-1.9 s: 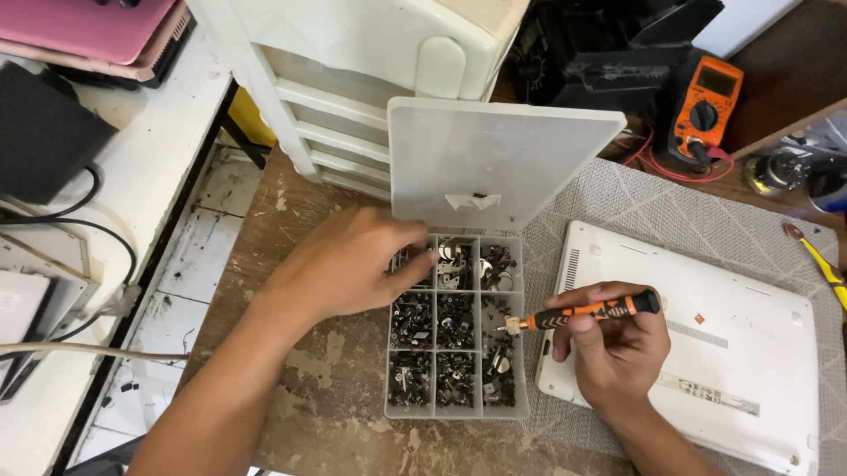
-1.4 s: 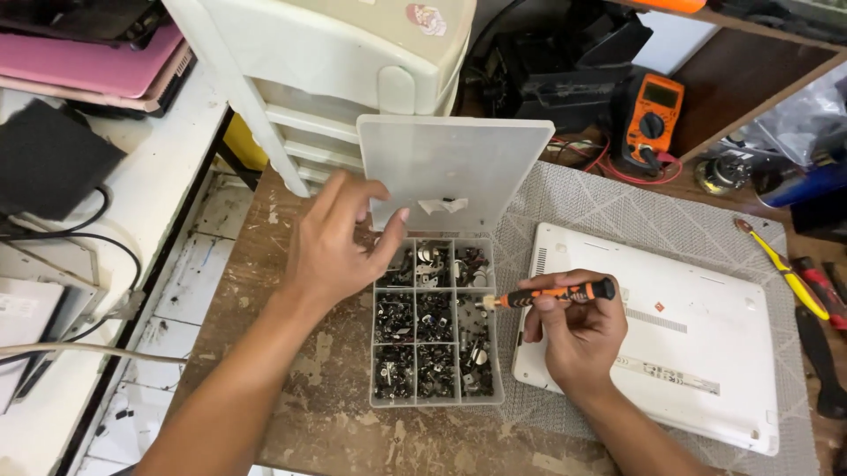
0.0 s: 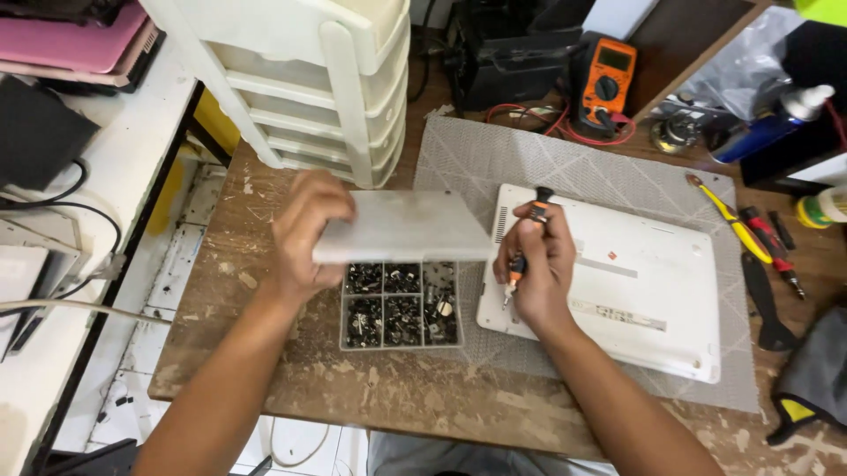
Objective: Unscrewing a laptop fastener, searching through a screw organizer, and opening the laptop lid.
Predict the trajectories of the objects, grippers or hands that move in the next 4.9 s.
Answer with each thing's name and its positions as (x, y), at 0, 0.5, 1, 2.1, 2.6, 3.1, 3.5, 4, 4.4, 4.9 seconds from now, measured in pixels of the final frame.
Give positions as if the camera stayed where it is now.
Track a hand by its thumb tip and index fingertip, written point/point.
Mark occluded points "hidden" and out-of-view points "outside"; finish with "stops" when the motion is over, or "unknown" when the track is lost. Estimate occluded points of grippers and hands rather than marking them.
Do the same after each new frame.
orange and black screwdriver: (527, 245) (492, 269) (484, 277) (500, 281) (504, 278) (509, 271) stops
translucent screw organizer box with hinged lid: (401, 275) (407, 277) (403, 294) (408, 300) (407, 299) (407, 294) (405, 288) (409, 308) stops
left hand: (353, 255)/(351, 224) (376, 352)/(386, 295) (389, 329)/(360, 276) (424, 275)/(412, 245) (423, 274)/(426, 260) (419, 284)/(419, 269) (405, 295)/(416, 267) (419, 282)/(422, 262) (424, 269)/(430, 258) (445, 310)/(451, 292)
right hand: (532, 221)/(522, 214) (482, 257)/(477, 251) (473, 263)/(473, 261) (495, 278)/(485, 235) (500, 274)/(489, 231) (507, 262)/(498, 224) stops

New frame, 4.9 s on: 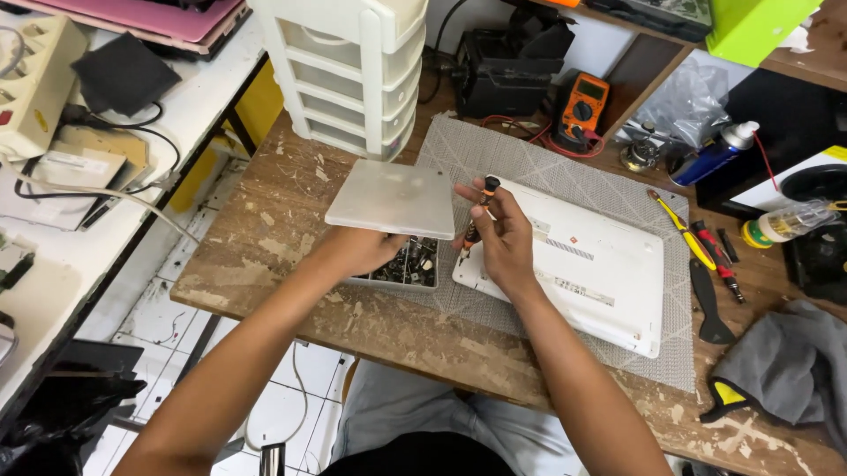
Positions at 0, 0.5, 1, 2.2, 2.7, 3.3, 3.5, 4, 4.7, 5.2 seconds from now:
orange and black screwdriver: (479, 218) (480, 218) (471, 226) (364, 243) (533, 200) (674, 231) (684, 233) (682, 226) (669, 247) (728, 253)
translucent screw organizer box with hinged lid: (393, 225) (395, 228) (392, 227) (314, 201) (298, 197) stops
white laptop: (565, 262) (565, 262) (565, 262) (565, 262) (562, 255) (574, 259) (571, 261) (564, 258) (551, 265) (586, 231)
left hand: (421, 239)/(428, 228) (363, 294)/(375, 283) (415, 296)/(418, 291) (294, 200)/(275, 188) (426, 222)/(433, 203) (579, 227)/(589, 213) (579, 224)/(586, 212) (577, 217)/(572, 199) (537, 189)/(499, 176) (555, 120)/(528, 141)
right hand: (476, 209)/(475, 179) (478, 205)/(478, 179) (461, 214)/(460, 193) (348, 229)/(347, 222) (519, 199)/(516, 186) (678, 206)/(659, 202) (698, 207)/(672, 203) (676, 216)/(666, 215) (659, 239)/(661, 249) (718, 219)/(717, 239)

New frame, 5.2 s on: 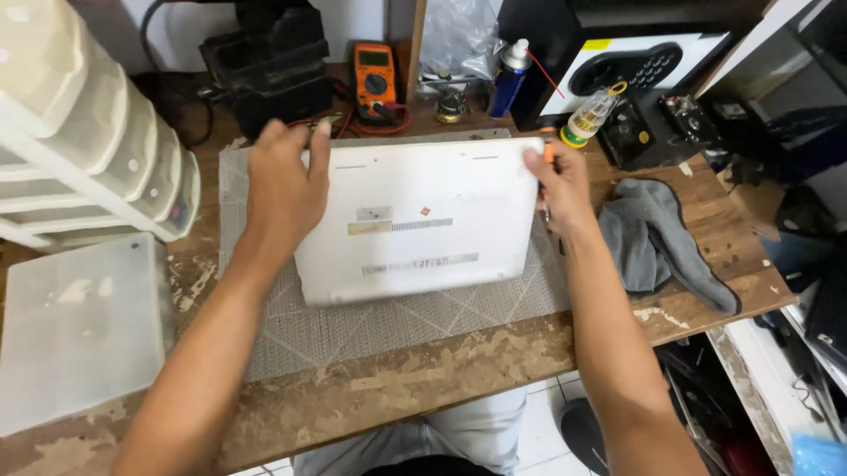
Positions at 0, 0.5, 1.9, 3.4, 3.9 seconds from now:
orange and black screwdriver: (549, 178) (575, 176) (569, 171) (526, 139) (525, 165)
white laptop: (418, 219) (417, 206) (417, 215) (408, 239) (409, 236)
left hand: (321, 128)/(311, 158) (273, 163)/(291, 172) (281, 212)/(259, 178) (344, 356)/(355, 302) (374, 326)/(358, 264)
right hand: (528, 152)/(536, 170) (544, 181)/(543, 172) (569, 177)/(544, 176) (520, 112)/(511, 138) (530, 127)/(515, 155)

